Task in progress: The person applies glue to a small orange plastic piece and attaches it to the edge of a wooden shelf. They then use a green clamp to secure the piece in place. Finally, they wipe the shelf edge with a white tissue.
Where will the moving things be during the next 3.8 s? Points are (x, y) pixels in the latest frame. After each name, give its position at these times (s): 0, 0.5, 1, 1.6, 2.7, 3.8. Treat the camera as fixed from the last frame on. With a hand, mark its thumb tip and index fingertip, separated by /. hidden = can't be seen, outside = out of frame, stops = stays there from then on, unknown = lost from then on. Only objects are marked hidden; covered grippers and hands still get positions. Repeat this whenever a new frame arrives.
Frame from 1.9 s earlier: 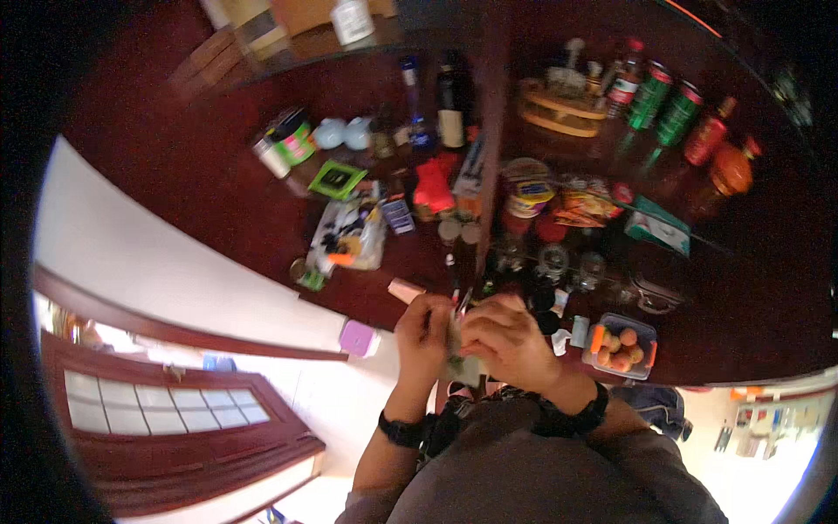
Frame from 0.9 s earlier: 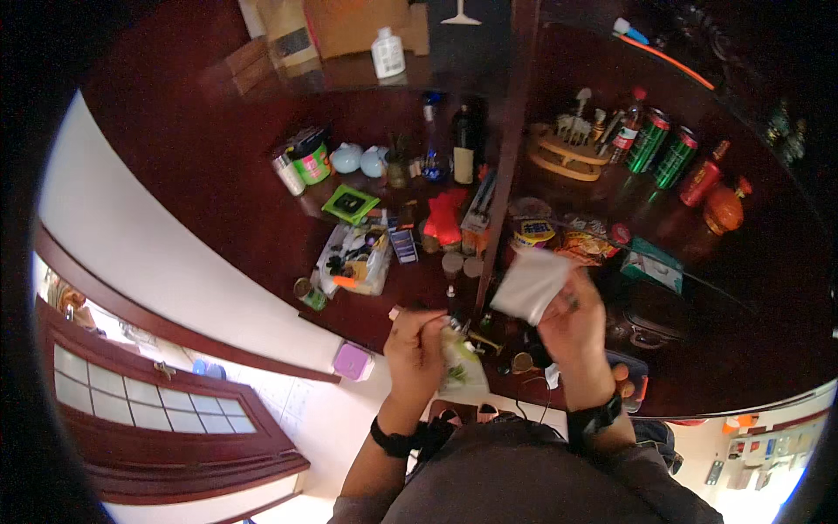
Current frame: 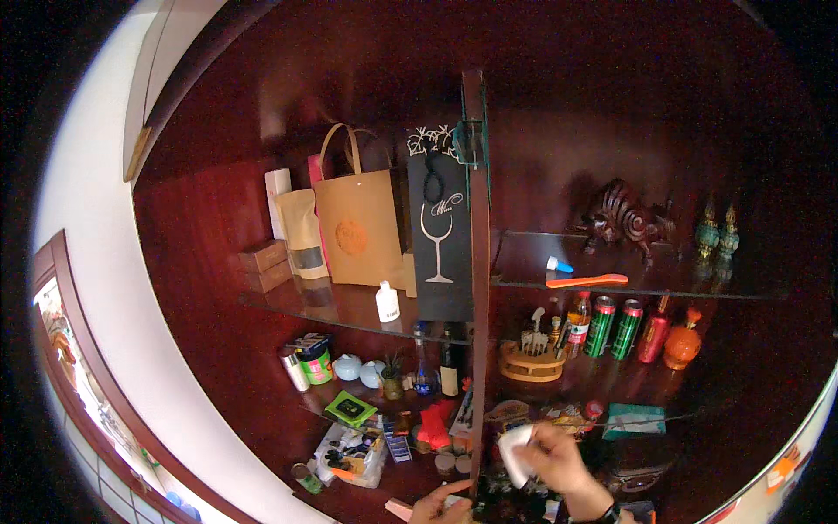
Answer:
white wet wipe: (516, 453) (529, 84) (495, 79) (518, 82) (496, 68) (522, 72)
left hand: (470, 500)/(472, 485) outside/(410, 517) outside outside outside outside
right hand: (519, 450)/(516, 442) (546, 93)/(539, 82) (513, 81)/(504, 75) (526, 78)/(519, 81) (508, 65)/(498, 62) (536, 76)/(535, 73)

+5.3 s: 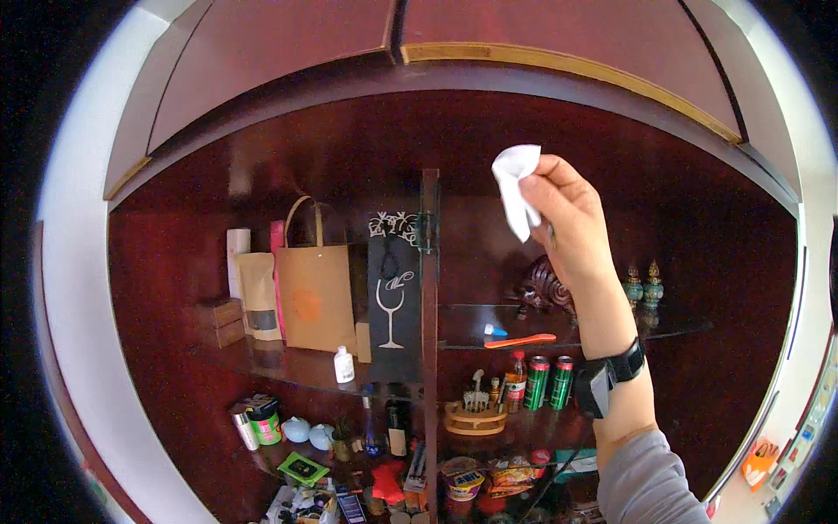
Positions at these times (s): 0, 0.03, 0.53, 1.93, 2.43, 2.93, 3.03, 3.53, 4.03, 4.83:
green and white wet wipe packet: hidden hidden hidden hidden (401, 498) (403, 491) (403, 483) (434, 498) (425, 506) (414, 497)
white wet wipe: (516, 186) (504, 193) (486, 227) (457, 244) (415, 424) (440, 437) (444, 430) (445, 428) (431, 440) (454, 458)
left hand: outside outside outside outside (412, 449)/(406, 436) (413, 444)/(405, 441) (408, 442)/(399, 438) (442, 456)/(434, 447) (432, 453)/(433, 454) (418, 432)/(420, 431)
right hand: (531, 180)/(524, 172) (521, 188)/(510, 174) (495, 209)/(479, 207) (464, 229)/(464, 235) (429, 411)/(427, 414) (463, 427)/(460, 426) (468, 423)/(464, 423) (463, 442)/(457, 428) (452, 451)/(453, 447) (456, 457)/(451, 438)

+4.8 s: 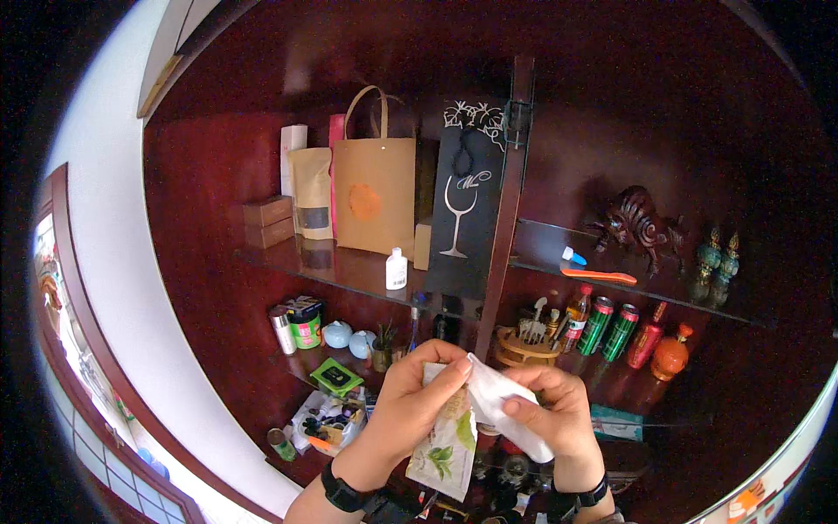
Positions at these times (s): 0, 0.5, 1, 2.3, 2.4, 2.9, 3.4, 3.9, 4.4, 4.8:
green and white wet wipe packet: (445, 445) (469, 338) (469, 284) (463, 315) (464, 321) (446, 366) (441, 376) (430, 379) (420, 458) (394, 384)
white wet wipe: (503, 405) (526, 189) (511, 173) (512, 167) (512, 166) (511, 164) (509, 175) (567, 127) (544, 65) (528, 66)
left hand: (468, 366)/(470, 365) (497, 268)/(506, 195) (486, 221)/(502, 171) (492, 260)/(487, 184) (495, 268)/(489, 191) (489, 313)/(488, 232) (482, 330)/(477, 249) (472, 331)/(463, 254) (469, 421)/(460, 348) (430, 326)/(410, 260)
right hand: (506, 403)/(504, 379) (539, 193)/(550, 181) (516, 191)/(520, 171) (523, 186)/(522, 150) (521, 179)/(523, 149) (512, 189)/(521, 158) (507, 209)/(518, 188) (595, 112)/(595, 135) (570, 66)/(572, 57) (567, 82)/(559, 66)

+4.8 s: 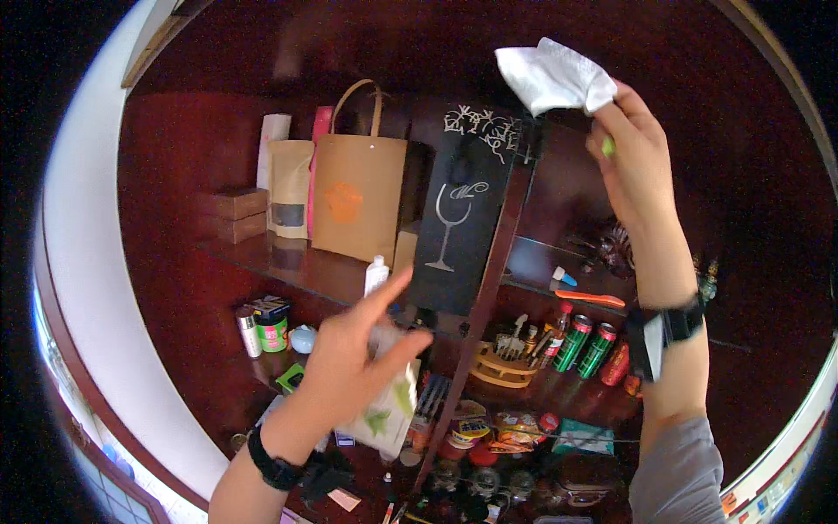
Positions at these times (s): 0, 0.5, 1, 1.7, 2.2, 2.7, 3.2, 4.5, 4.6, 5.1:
green and white wet wipe packet: (386, 410) (443, 368) (451, 375) (418, 446) (386, 455) (376, 452) (372, 453) (472, 293) hidden hidden
white wet wipe: (555, 77) (496, 248) (494, 267) (556, 90) (534, 104) (531, 106) (529, 106) (534, 98) (532, 98) (545, 104)
left hand: (427, 347)/(407, 273) (491, 249)/(488, 236) (494, 267)/(492, 262) (473, 363)/(478, 333) (432, 382)/(436, 359) (420, 385)/(424, 366) (414, 386)/(418, 367) (490, 223)/(508, 161) (485, 219)/(506, 159) (494, 209)/(512, 154)
right hand: (595, 101)/(586, 83) (550, 251)/(516, 231) (530, 292)/(518, 261) (590, 97)/(578, 82) (552, 95)/(543, 92) (543, 90)/(542, 90) (542, 99)/(543, 98) (540, 104)/(539, 99) (539, 107)/(538, 104) (550, 110)/(536, 108)

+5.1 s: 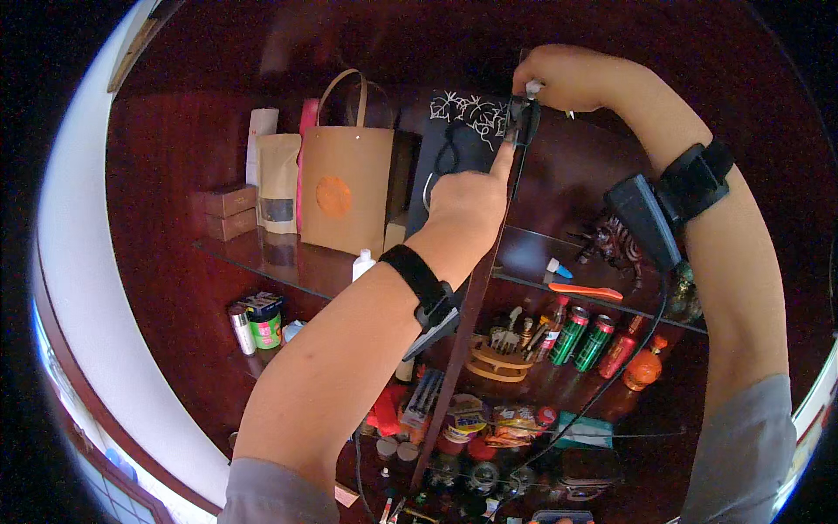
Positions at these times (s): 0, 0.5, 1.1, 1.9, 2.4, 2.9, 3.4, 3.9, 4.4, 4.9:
green and white wet wipe packet: hidden hidden hidden hidden (456, 313) (451, 337) (426, 444) hidden hidden hidden
white wet wipe: (533, 89) (525, 93) (529, 82) (529, 85) (526, 102) (510, 130) (511, 131) (500, 168) (506, 185) (432, 386)
left hand: (481, 200)/(499, 142) (483, 197)/(499, 136) (486, 202)/(498, 138) (485, 198)/(494, 140) (479, 235)/(492, 159) (468, 262)/(483, 195) (457, 386)/(455, 290) (383, 511)/(365, 474) outside/(307, 489) outside/(314, 496)
right hand: (538, 95)/(523, 94) (554, 101)/(527, 103) (534, 88)/(530, 68) (534, 92)/(532, 76) (544, 96)/(529, 65) (540, 164)/(544, 148) (510, 189)/(514, 175) (505, 219)/(506, 218) (509, 230)/(519, 232) (443, 403)/(445, 400)

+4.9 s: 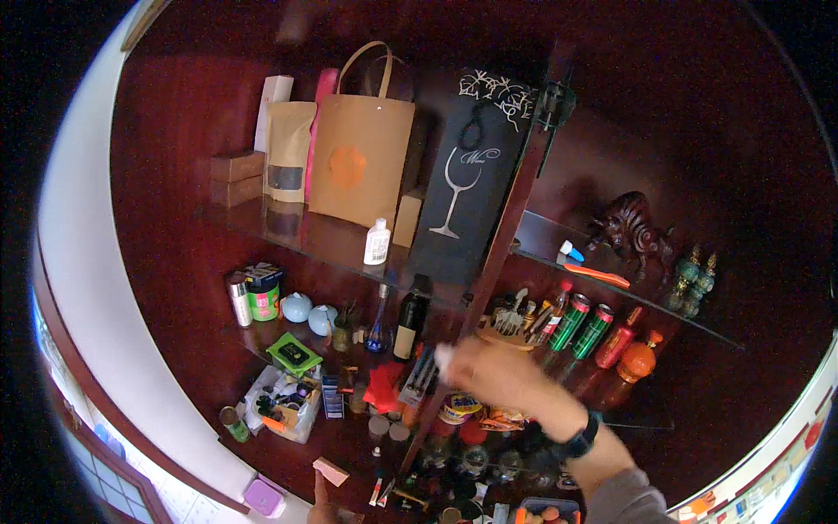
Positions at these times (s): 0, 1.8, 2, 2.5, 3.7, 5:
white wet wipe: (444, 362) outside outside outside outside outside
left hand: (350, 522)/(313, 473) (405, 523)/(398, 515) outside outside/(343, 523) unknown
right hand: (454, 378)/(456, 376) (411, 510)/(399, 512) outside outside outside (423, 513)/outside

